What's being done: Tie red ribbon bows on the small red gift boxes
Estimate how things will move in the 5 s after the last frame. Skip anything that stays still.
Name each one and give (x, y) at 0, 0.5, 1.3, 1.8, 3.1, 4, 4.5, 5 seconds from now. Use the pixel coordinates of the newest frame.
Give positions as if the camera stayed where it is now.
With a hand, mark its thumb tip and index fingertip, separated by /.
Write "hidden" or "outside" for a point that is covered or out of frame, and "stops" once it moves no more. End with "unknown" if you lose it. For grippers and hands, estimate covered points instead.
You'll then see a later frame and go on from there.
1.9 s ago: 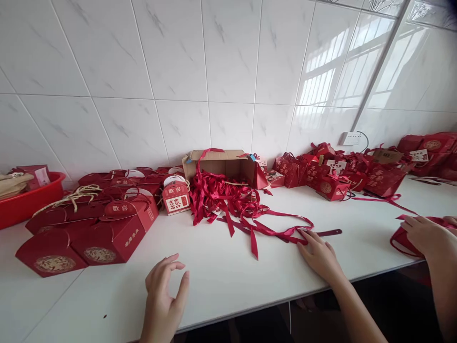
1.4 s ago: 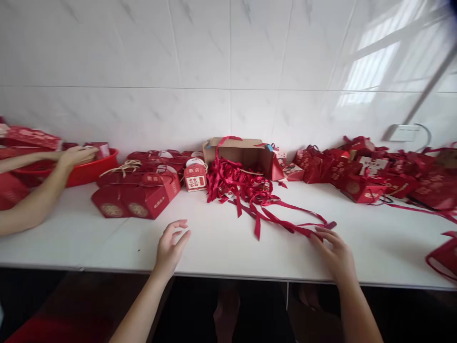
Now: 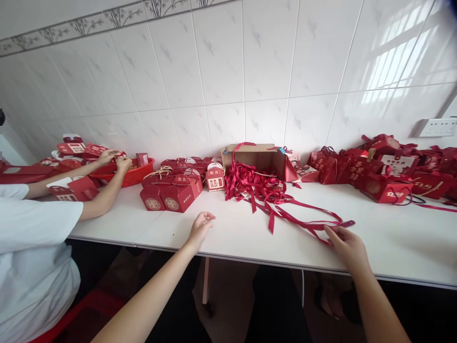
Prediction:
small red gift box with gold emblem: (178, 195) (179, 195) (230, 207) (230, 198) (229, 203) (228, 197) stops
red satin ribbon: (314, 227) (285, 179) (252, 182) (256, 182) (254, 213) (254, 214) (251, 201) (277, 177)
left hand: (214, 214)/(215, 211) (184, 187)/(171, 178) (228, 205)/(224, 182) (233, 178)/(241, 190) (225, 200)/(229, 193) (227, 189)/(229, 192) (228, 198)/(230, 186) (230, 197)/(227, 190)
right hand: (325, 227)/(328, 236) (281, 150)/(287, 159) (254, 155)/(257, 160) (251, 160)/(256, 167) (242, 191)/(241, 186) (235, 187)/(230, 189) (241, 167)/(242, 170) (284, 135)/(280, 135)

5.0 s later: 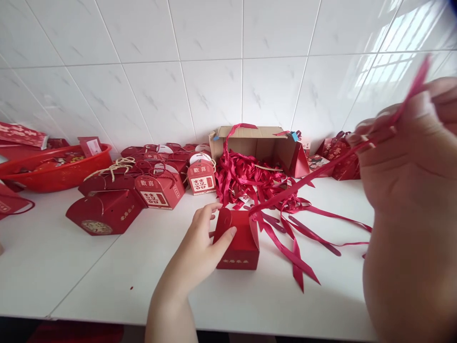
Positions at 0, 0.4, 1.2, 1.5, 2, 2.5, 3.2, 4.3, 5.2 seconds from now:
small red gift box with gold emblem: (239, 241) (233, 243) (246, 250) (248, 249) (251, 243) stops
red satin ribbon: (303, 183) (263, 232) (264, 247) (264, 247) (220, 223) (252, 218) (256, 216) (246, 218) (228, 215)
left hand: (231, 225)/(224, 208) (212, 217)/(212, 213) (225, 223)/(226, 221) (223, 220)/(224, 232) (143, 206)/(104, 197) (231, 227)/(230, 225) (230, 213)/(228, 226) (219, 234)/(218, 221) unknown
right hand: (413, 100)/(394, 100) (242, 199)/(249, 197) (229, 226)/(231, 224) (226, 227)/(227, 226) (271, 210)/(270, 207) (273, 228)/(275, 224) (275, 215)/(291, 217) (281, 219)/(264, 201) (269, 187)/(291, 191)

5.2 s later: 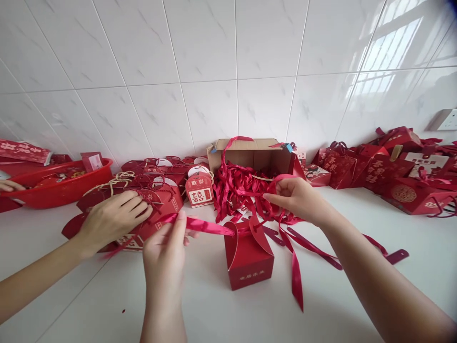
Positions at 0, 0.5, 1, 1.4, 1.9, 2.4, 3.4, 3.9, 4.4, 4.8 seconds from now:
red satin ribbon: (225, 230) (224, 230) (223, 218) (228, 211) (235, 209) (237, 209) (239, 199) (239, 199) (252, 209) (250, 234)
right hand: (264, 200)/(286, 203) (273, 192)/(281, 198) (274, 174)/(277, 166) (267, 159)/(271, 169) (277, 150)/(287, 162) (279, 147)/(282, 157) (264, 183)/(242, 193) (261, 184)/(239, 191) (306, 188)/(307, 207) (321, 230)/(319, 231)

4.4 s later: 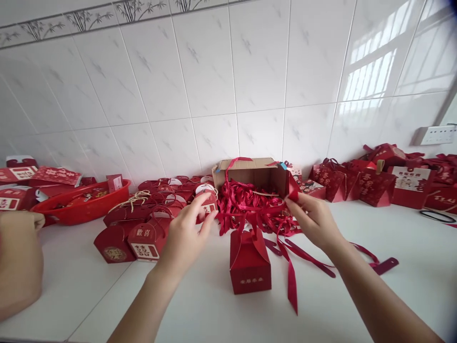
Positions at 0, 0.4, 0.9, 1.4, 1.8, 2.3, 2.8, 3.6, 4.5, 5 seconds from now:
small red gift box with gold emblem: (249, 264) (249, 264) (249, 264) (249, 264) (249, 264) (249, 264) (249, 264) (249, 264) (262, 269) (264, 269)
red satin ribbon: (248, 218) (250, 243) (247, 241) (251, 242) (252, 247) (256, 244) (267, 236) (259, 231) (256, 238) (258, 237)
left hand: (212, 212)/(210, 197) (195, 260)/(196, 259) (240, 249)/(236, 243) (241, 247)/(234, 254) (234, 247)/(222, 261) (240, 243)/(237, 243) (258, 235)/(262, 231) (247, 224)/(247, 230) (247, 249)/(237, 260) (251, 227)/(258, 238)
right hand: (288, 200)/(291, 215) (311, 238)/(311, 240) (255, 231)/(272, 243) (259, 235)/(274, 250) (265, 244)/(285, 248) (275, 246)/(281, 248) (284, 241)/(299, 244) (263, 232)/(259, 228) (258, 241)/(257, 252) (255, 249)/(258, 261)

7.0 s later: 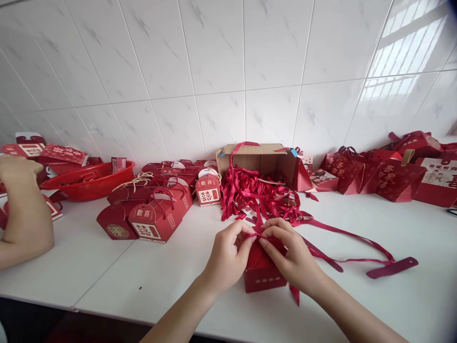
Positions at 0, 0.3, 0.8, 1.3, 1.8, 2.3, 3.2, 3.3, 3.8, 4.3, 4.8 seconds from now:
small red gift box with gold emblem: (264, 268) (263, 265) (262, 261) (265, 271) (264, 274) (266, 277) (267, 276) (266, 276) (264, 278) (265, 280) (266, 282)
red satin ribbon: (258, 233) (258, 229) (265, 238) (262, 250) (267, 246) (261, 244) (264, 246) (262, 248) (254, 253) (258, 250) (259, 254)
left hand: (253, 236)/(255, 239) (257, 229)/(255, 230) (254, 237)/(255, 238) (253, 244)/(257, 246) (256, 249)/(261, 246) (255, 244)/(262, 245) (254, 246)/(268, 245) (255, 245)/(267, 246) (253, 240)/(266, 245) (252, 246)/(263, 245) (262, 255)/(259, 256)
right hand: (263, 239)/(261, 245) (260, 234)/(261, 249) (270, 228)/(264, 244) (271, 238)/(265, 225) (274, 240)/(265, 227) (269, 242)/(263, 243) (269, 243)/(265, 244) (269, 245)/(264, 244) (271, 249)/(249, 254) (271, 253)/(253, 265) (270, 252)/(254, 266)

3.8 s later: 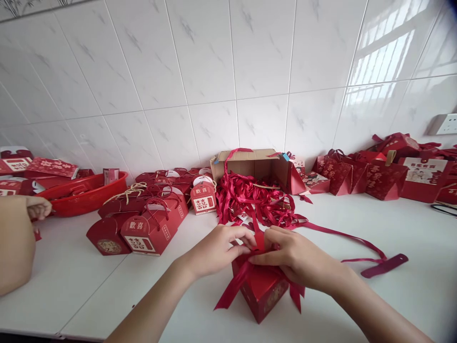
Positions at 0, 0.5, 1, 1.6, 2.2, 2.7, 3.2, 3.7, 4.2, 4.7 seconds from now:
small red gift box with gold emblem: (261, 286) (261, 288) (262, 290) (264, 295) (261, 294) (263, 295) (265, 294) stops
red satin ribbon: (250, 260) (254, 257) (255, 261) (255, 266) (254, 264) (257, 259) (264, 258) (267, 259) (268, 257) (267, 260)
left hand: (248, 247)/(262, 251) (248, 253)/(259, 252) (258, 262)/(256, 263) (261, 263)/(254, 268) (255, 255)/(245, 262) (260, 254)/(241, 257) (263, 253)/(250, 262) (270, 251)/(241, 260) (269, 260)/(245, 263) (266, 260)/(237, 264)
right hand: (267, 255)/(246, 262) (267, 259)/(249, 272) (266, 258)/(250, 274) (268, 263)/(250, 280) (265, 270)/(251, 282) (266, 271)/(252, 281) (275, 253)/(268, 256) (278, 245)/(273, 257) (282, 241)/(279, 255) (284, 241)/(284, 256)

